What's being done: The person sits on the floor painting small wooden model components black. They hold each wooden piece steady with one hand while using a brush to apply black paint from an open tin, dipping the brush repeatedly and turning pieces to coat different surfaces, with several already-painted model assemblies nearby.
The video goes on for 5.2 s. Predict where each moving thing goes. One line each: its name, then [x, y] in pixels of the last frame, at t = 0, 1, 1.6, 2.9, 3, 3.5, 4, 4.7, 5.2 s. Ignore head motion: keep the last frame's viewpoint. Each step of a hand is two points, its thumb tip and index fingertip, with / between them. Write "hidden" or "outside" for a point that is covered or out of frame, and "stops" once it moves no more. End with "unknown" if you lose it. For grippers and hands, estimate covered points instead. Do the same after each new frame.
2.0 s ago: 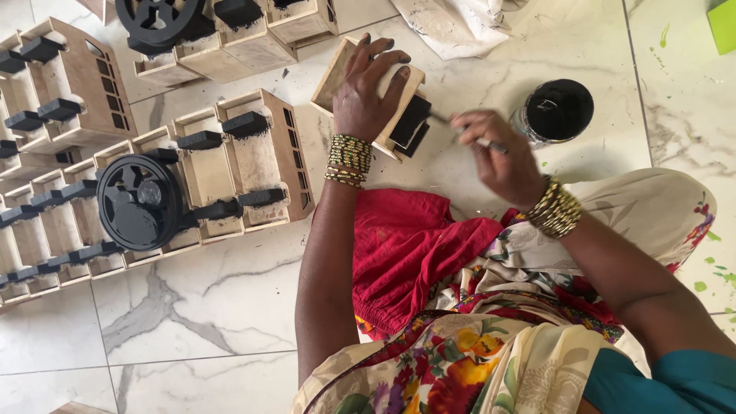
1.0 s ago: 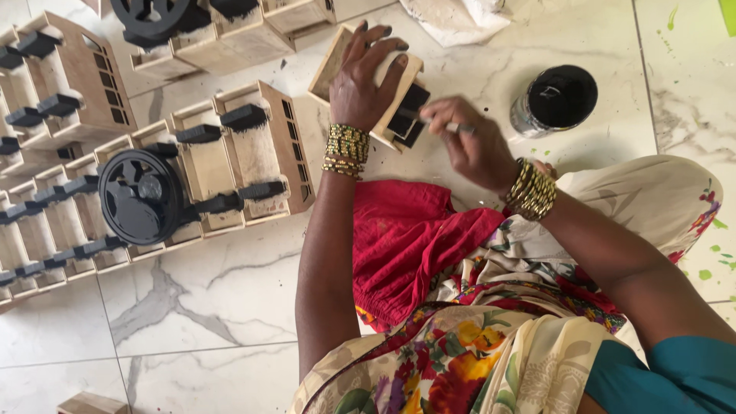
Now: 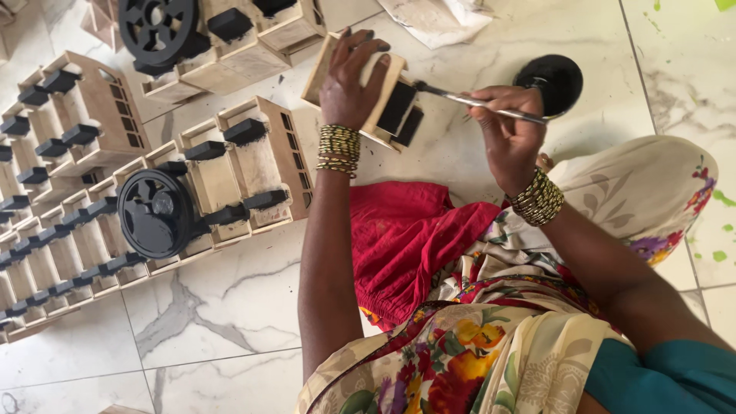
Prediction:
thin paintbrush: [481, 103] [481, 105] [456, 148] [457, 147] [457, 150] [471, 116] [467, 130] [466, 136] [464, 143]
right hand: [476, 108]/[494, 103] [481, 106]/[499, 107] [452, 151]/[468, 148] [452, 149]/[467, 146] [453, 153]/[469, 150] [469, 120]/[488, 118] [463, 134]/[479, 131] [466, 142]/[482, 141] [459, 147]/[474, 145]

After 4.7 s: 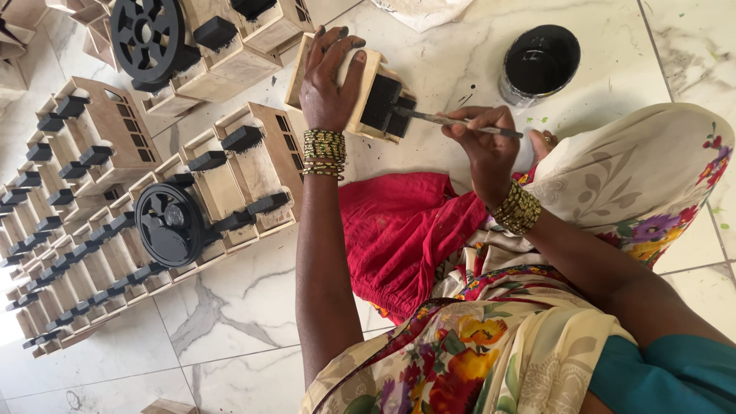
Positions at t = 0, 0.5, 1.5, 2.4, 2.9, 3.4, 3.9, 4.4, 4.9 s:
thin paintbrush: [458, 123] [457, 130] [590, 23] [614, 27] [565, 56] [451, 107] stops
left hand: [359, 55]/[356, 41] [360, 55]/[357, 41] [375, 44]/[334, 31] [357, 66]/[323, 30] [352, 66]/[337, 33] stops
right hand: [458, 129]/[475, 127] [451, 135]/[467, 132] [577, 26]/[589, 22] [608, 23]/[623, 12] [576, 52]/[590, 40] [446, 112]/[459, 104] stops

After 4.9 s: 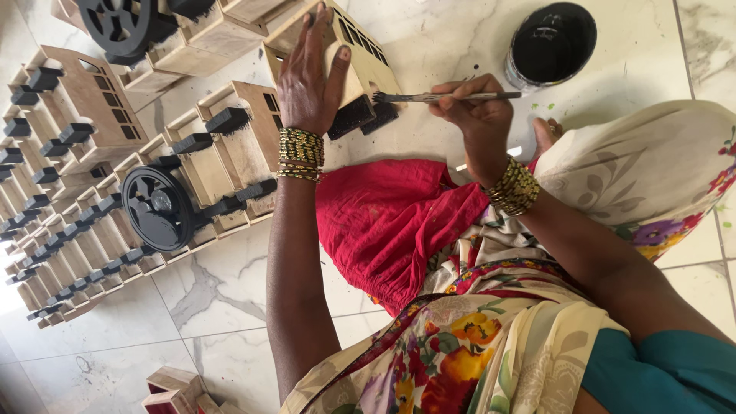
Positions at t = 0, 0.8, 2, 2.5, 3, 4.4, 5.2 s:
thin paintbrush: [449, 97] [445, 98] [448, 110] [415, 129] [388, 130] [429, 136] [409, 154]
left hand: [344, 48]/[322, 9] [345, 50]/[322, 11] [344, 49]/[323, 10] [344, 47]/[323, 9] [356, 41]/[332, 2] [341, 49]/[320, 10] [346, 45]/[327, 9]
right hand: [444, 100]/[458, 95] [440, 103]/[456, 97] [442, 115]/[454, 112] [409, 131]/[411, 135] [388, 131]/[390, 131] [427, 139]/[435, 134] [412, 159]/[416, 164]

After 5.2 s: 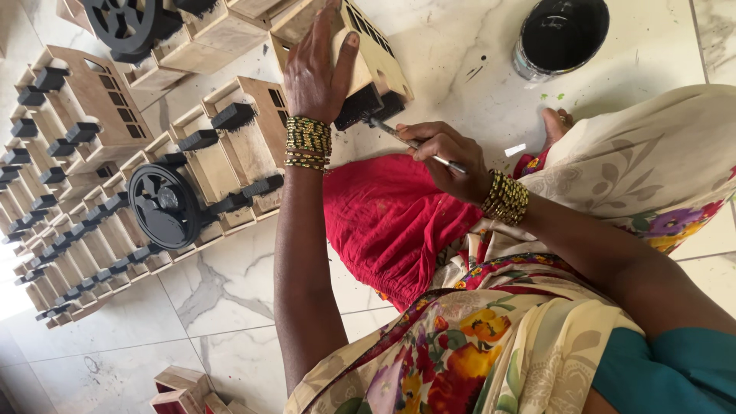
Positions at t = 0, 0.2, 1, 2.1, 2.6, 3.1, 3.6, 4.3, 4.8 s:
small wooden model with black blocks: [343, 60] [344, 59] [344, 58] [321, 73] [324, 78] [338, 70] [348, 84] [355, 96] [357, 96]
thin paintbrush: [417, 146] [441, 126] [440, 92] [592, 4] [585, 6] outside [582, 19] [420, 120] [422, 88]
left hand: [352, 36]/[333, 1] [352, 36]/[332, 1] [348, 39]/outside [337, 67]/[277, 45] [366, 86]/[323, 13] [308, 49]/outside [295, 82]/[262, 33] [314, 86]/[294, 39] [321, 77]/[301, 36]
right hand: [421, 151]/[424, 156] [442, 126]/[443, 136] [431, 92]/[442, 91] [590, 2]/outside outside outside [598, 18]/[610, 4] [413, 123]/[418, 118] [414, 88]/[422, 81]

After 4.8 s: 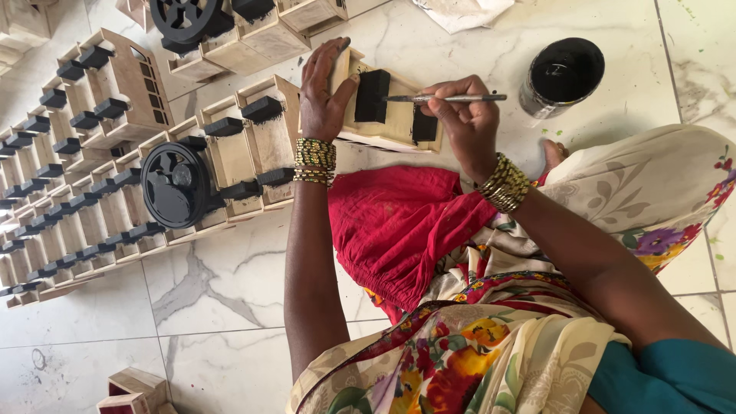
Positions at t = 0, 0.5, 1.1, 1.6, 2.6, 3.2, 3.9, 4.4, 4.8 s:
thin paintbrush: [443, 99] [439, 128] [454, 82] [451, 91] [578, 64] [645, 50] [471, 84] [477, 71] [470, 99]
left hand: [353, 82]/[343, 43] [351, 81]/[341, 41] [354, 77]/[345, 36] [352, 80]/[345, 38] [358, 73]/[355, 31] [374, 66]/[372, 22] [380, 72]/[374, 28] [377, 71]/[372, 26] [375, 66]/[371, 22]
right hand: [436, 98]/[444, 93] [430, 131]/[437, 125] [446, 85]/[454, 82] [445, 91]/[454, 86] [579, 67]/[572, 67] [647, 49]/[652, 45] [454, 83]/[458, 78] [460, 76]/[467, 71] [460, 107]/[468, 101]

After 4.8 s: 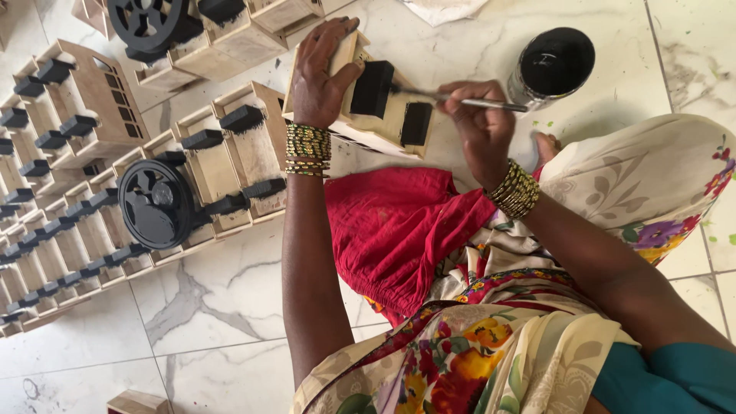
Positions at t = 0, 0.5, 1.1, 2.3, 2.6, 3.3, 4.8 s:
small wooden model with black blocks: [368, 97] [372, 97] [370, 99] [374, 95] [377, 82] [373, 72] [361, 88]
thin paintbrush: [460, 99] [534, 109] [456, 119] [571, 64] [626, 22] [573, 49] [603, 42]
left hand: [358, 68]/[350, 22] [417, 85]/[424, 52] [410, 78]/[418, 56] [417, 59]/[419, 36] [411, 31]/[398, 1] [386, 13]/outside [306, 116]/[278, 124]
right hand: [450, 107]/[458, 101] [521, 115]/[535, 106] [452, 122]/[454, 121] [559, 66]/[577, 63] [615, 21]/[633, 21] [567, 46]/[567, 49] [612, 38]/[615, 32]

